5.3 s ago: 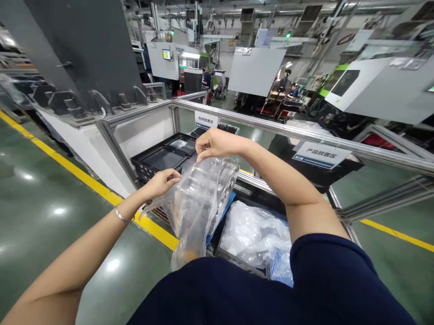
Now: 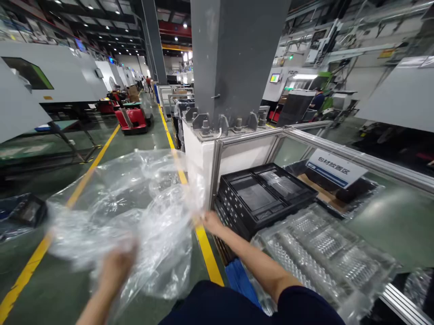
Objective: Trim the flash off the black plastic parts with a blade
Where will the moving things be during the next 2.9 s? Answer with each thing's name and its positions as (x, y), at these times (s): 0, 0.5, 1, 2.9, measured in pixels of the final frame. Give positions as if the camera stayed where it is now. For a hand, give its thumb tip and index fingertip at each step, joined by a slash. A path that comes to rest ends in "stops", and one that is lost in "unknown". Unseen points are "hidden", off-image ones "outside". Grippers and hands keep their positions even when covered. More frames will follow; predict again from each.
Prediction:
clear plastic bag: hidden (144, 239) hidden (228, 249)
black folding crate: (267, 190) (267, 190) (259, 188) (244, 199)

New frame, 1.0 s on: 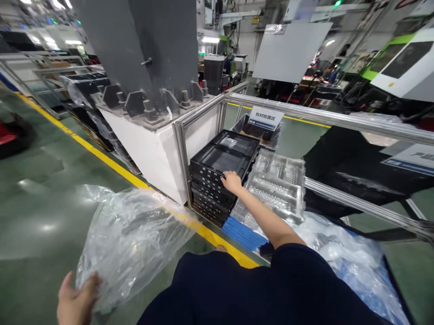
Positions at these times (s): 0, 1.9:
black folding crate: (226, 155) (221, 171)
right hand: (221, 183)/(224, 178) (237, 194)/(238, 195)

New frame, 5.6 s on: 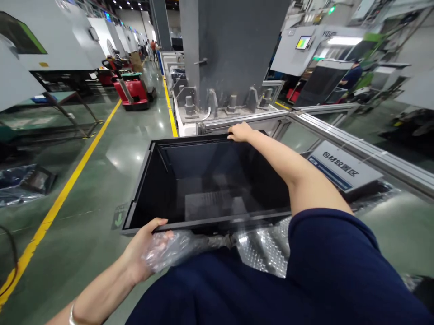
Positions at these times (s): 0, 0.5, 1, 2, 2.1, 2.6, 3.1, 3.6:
clear plastic bag: (178, 248) (145, 256) (114, 263) hidden hidden hidden (1, 256) hidden
black folding crate: (207, 185) (221, 187) (214, 187) (167, 219) (161, 220) (84, 229) (67, 190) (16, 178)
right hand: (228, 141)/(230, 135) (218, 173)/(217, 162) (237, 225)/(228, 219) (211, 168)/(219, 164) (204, 170)/(211, 166) (137, 176)/(145, 176) (99, 154)/(107, 155) (60, 144)/(70, 147)

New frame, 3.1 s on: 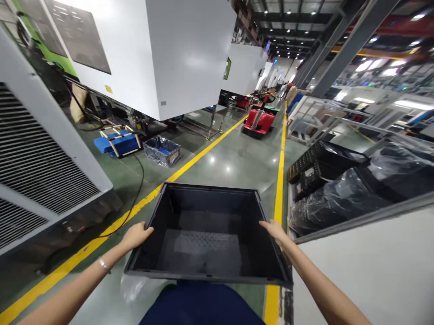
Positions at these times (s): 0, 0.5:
black folding crate: (207, 235) (179, 173)
left hand: (150, 228)/(146, 233) (145, 164)/(144, 169)
right hand: (255, 216)/(257, 218) (216, 162)/(219, 168)

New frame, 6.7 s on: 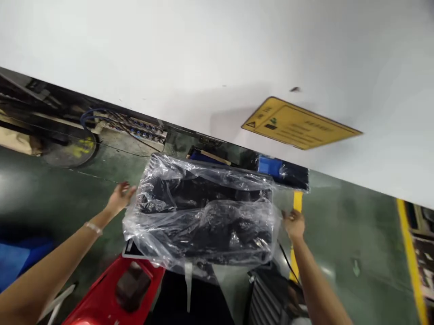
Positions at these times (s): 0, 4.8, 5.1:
black folding crate: (202, 217) (212, 182) (214, 185)

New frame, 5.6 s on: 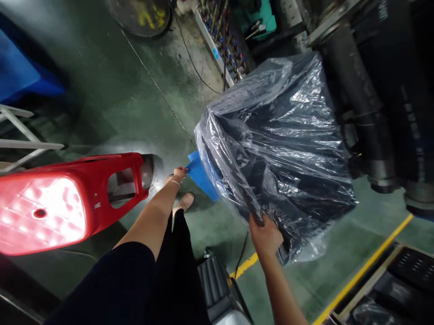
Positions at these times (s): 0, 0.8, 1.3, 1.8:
clear plastic bag: (277, 155) (284, 168) stops
black folding crate: (279, 161) (277, 169) stops
blue plastic divider sheet: (189, 174) (7, 229) (396, 145) (275, 158)
right hand: (252, 216)/(259, 217) (220, 276)/(216, 242) outside/(415, 230) (266, 195)/(282, 174)

